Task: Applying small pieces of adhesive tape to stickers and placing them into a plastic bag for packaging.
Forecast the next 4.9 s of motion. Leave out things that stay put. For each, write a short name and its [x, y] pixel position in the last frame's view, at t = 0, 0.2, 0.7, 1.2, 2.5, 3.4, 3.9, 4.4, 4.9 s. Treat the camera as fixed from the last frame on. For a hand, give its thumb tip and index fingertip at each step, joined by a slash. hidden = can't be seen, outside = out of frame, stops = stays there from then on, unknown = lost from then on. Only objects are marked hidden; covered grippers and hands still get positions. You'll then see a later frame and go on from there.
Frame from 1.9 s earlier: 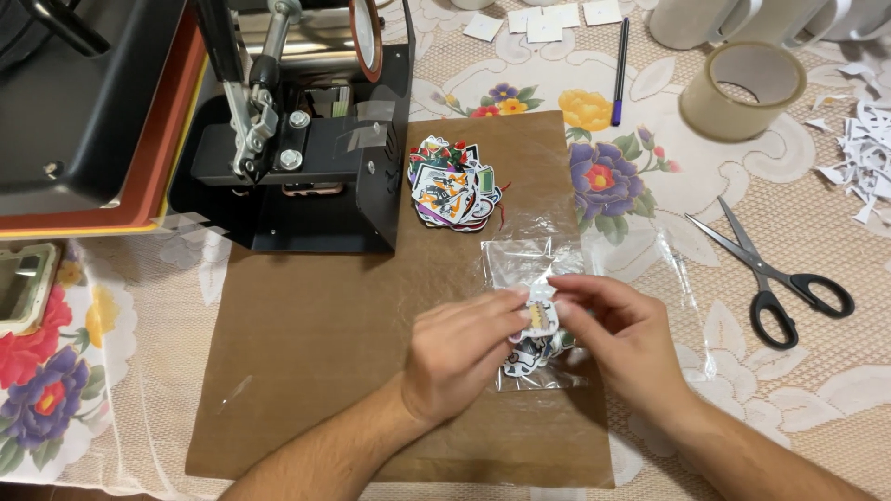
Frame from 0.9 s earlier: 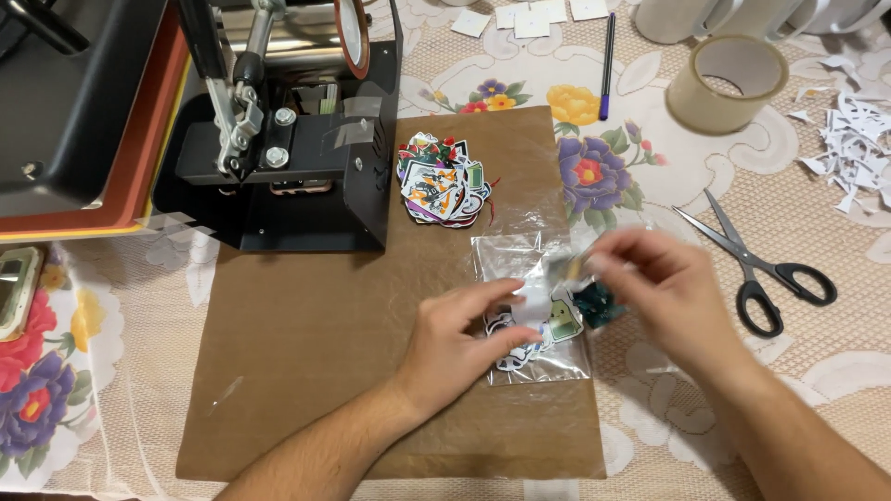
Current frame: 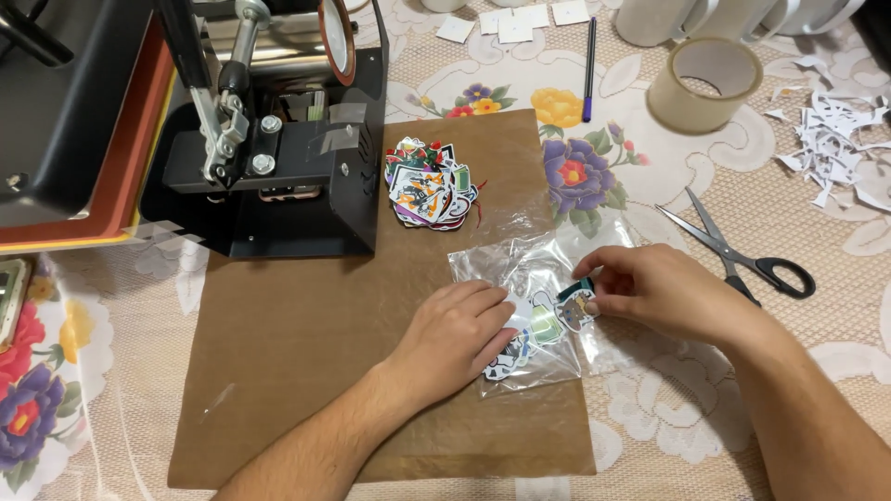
black-handled scissors: [732, 256] [732, 256] [732, 256] [732, 256] [732, 256] [732, 256] [729, 258] [732, 271] [684, 425]
small grey and yellow sticker: [578, 309] [579, 300] [608, 303] stops
strip of clear tape: [341, 138] [341, 138] [341, 138] [341, 138] [332, 127] [494, 289] [487, 275] [523, 288] [627, 327]
left hand: [515, 331]/[510, 309] [500, 313]/[505, 286] [494, 306]/[490, 292] [486, 292]/[476, 295] [485, 288]/[482, 292] [489, 299]/[480, 286] [474, 285]/[471, 275] [509, 297]/[505, 289] [599, 334]/[611, 323]
right hand: [594, 302]/[576, 285] [595, 297]/[592, 290] [624, 297]/[605, 296] [536, 242]/[534, 240] [320, 140]/[335, 139] [517, 303]/[501, 288] [724, 293]/[736, 260] [758, 306]/[739, 255] [613, 498]/[636, 431]

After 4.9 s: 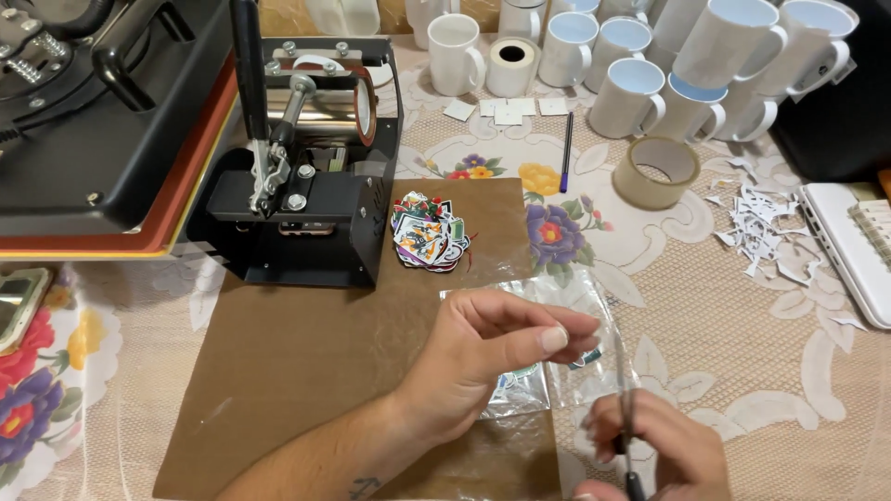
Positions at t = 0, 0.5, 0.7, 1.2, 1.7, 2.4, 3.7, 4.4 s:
black-handled scissors: [626, 424] [601, 415] [602, 415] [604, 423] [611, 386] [672, 305] [639, 305] [639, 305]
strip of clear tape: [582, 338] [577, 343] [578, 342] [580, 339] [514, 182] [520, 210] [527, 226] [349, 118]
left hand: [560, 340]/[570, 335] [563, 343]/[573, 336] [565, 342]/[575, 336] [566, 341]/[576, 334] [552, 333]/[505, 187] [514, 331]/[527, 205] [532, 360]/[528, 224] [384, 276]/[342, 133]
right hand: [572, 491]/[594, 440] [539, 460]/[570, 438] [540, 456]/[573, 438] [552, 433]/[578, 439] [645, 384]/[633, 374] [680, 341]/[682, 318] [565, 345]/[550, 380] [444, 250]/[446, 196]

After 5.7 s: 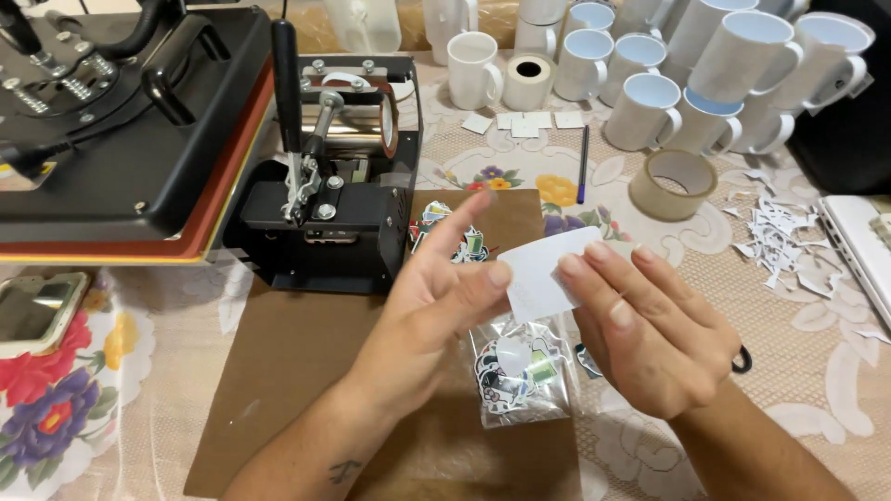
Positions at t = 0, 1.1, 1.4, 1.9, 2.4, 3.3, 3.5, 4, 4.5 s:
rectangular orange-print sticker with white back: [548, 274] [527, 264] [529, 266] [535, 262] [553, 252] [549, 329] [557, 324] stops
strip of clear tape: [486, 188] [461, 164] [467, 166] [477, 171] [477, 174] [514, 233] [537, 261] [560, 275] [563, 286]
left hand: [498, 271]/[487, 196] [509, 285]/[453, 176] [512, 294]/[458, 183] [517, 301]/[469, 189] [514, 311]/[463, 204] [495, 272]/[505, 238] [503, 299]/[527, 266] [518, 315]/[548, 273] [537, 317]/[538, 275]
right hand: [581, 289]/[624, 314] [548, 309]/[559, 308] [545, 308]/[558, 312] [549, 292]/[561, 301] [553, 281]/[590, 251] [573, 324]/[602, 348] [577, 309]/[578, 285] [572, 293]/[568, 287] [590, 311]/[589, 304]

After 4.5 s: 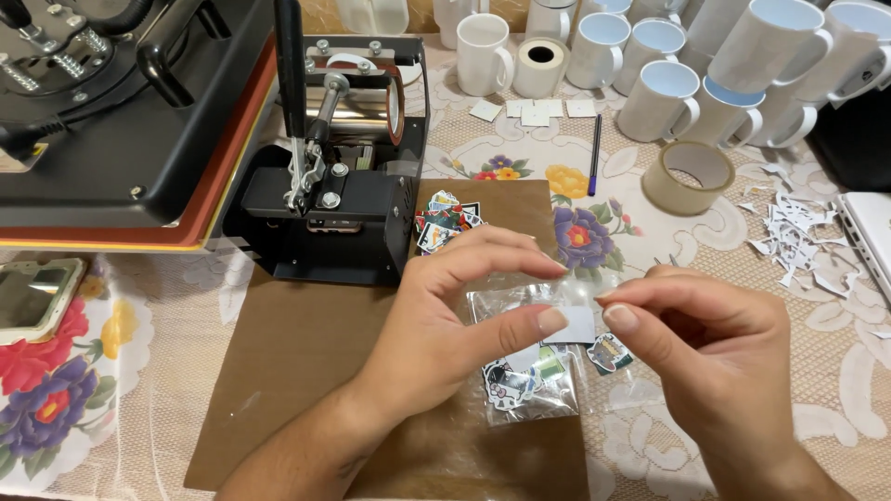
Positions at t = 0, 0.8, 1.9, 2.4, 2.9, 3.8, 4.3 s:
black-handled scissors: hidden [698, 318] [614, 399] [609, 394] [610, 392] [610, 360] [666, 314]
strip of clear tape: [582, 285] [566, 308] [598, 336] [593, 327] [592, 322] [535, 184] [540, 191]
left hand: [557, 320]/[558, 274] [557, 317]/[553, 308] [574, 342]/[591, 323] [572, 333]/[582, 321] [575, 323]/[583, 314] [544, 316]/[528, 195] [551, 295]/[520, 206]
right hand: [609, 312]/[607, 304] [698, 360]/[702, 321] [556, 458]/[579, 421] [544, 431]/[575, 408] [547, 408]/[578, 406] [646, 349]/[633, 337] [669, 366]/[671, 308]

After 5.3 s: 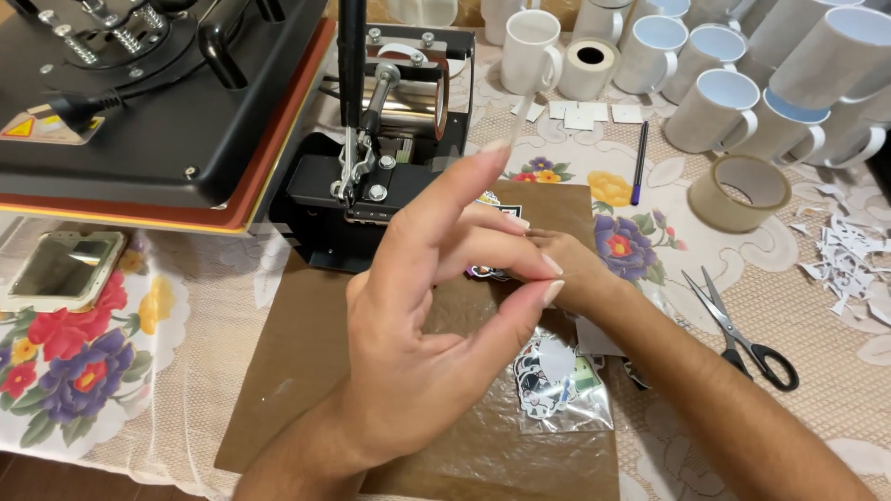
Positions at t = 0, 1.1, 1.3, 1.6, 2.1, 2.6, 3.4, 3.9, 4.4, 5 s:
rectangular orange-print sticker with white back: [596, 338] [596, 338] [596, 338] [596, 338] [596, 338] [596, 338] [596, 338] [596, 338] [611, 346] [633, 338]
orange and black sticker with white back: hidden [607, 256] [611, 262] [615, 266] [616, 272] [608, 284] [648, 325] [606, 384] stops
strip of clear tape: [517, 128] [564, 143] [562, 141] [560, 141] [567, 144] [541, 125] [619, 242] [640, 285] [637, 283] [644, 292]
left hand: [549, 281]/[483, 160] [601, 285]/[551, 156] [603, 284]/[549, 151] [603, 280]/[545, 152] [612, 286]/[554, 159] [602, 287]/[528, 135] [606, 271]/[601, 247] [627, 304]/[624, 291] [625, 300]/[621, 289] [622, 306]/[622, 297]
right hand: [514, 279]/[521, 273] [625, 285]/[600, 260] [628, 294]/[605, 275] [629, 297]/[606, 276] [629, 308]/[620, 277] [635, 304]/[614, 289] [671, 350]/[661, 338] [662, 361]/[623, 341] [621, 362]/[606, 310] [694, 365]/[685, 331]

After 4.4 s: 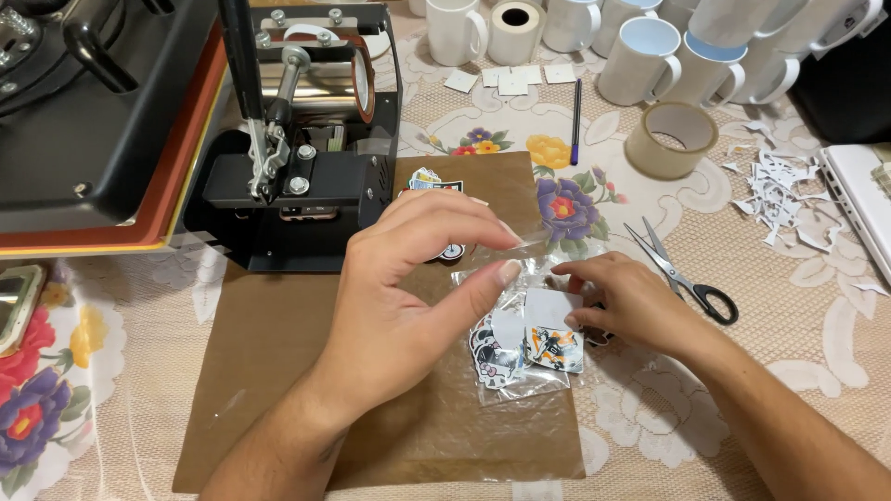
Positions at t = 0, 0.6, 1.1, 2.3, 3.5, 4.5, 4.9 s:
black-handled scissors: [674, 276] [674, 276] [674, 276] [674, 276] [671, 284] [571, 367] [573, 363]
strip of clear tape: [526, 245] [539, 253] [574, 296] [562, 292] [541, 279] [569, 298] [568, 294]
left hand: [516, 264]/[512, 253] [520, 270]/[518, 262] [555, 307]/[560, 299] [546, 306]/[543, 290] [532, 289]/[528, 286] [546, 311]/[555, 291] [547, 308]/[554, 289]
right hand: [570, 323]/[552, 275] [635, 315]/[624, 283] [645, 319]/[633, 296] [622, 298]/[589, 285] [686, 318]/[685, 297] [522, 389]/[551, 373] [530, 381]/[547, 365]

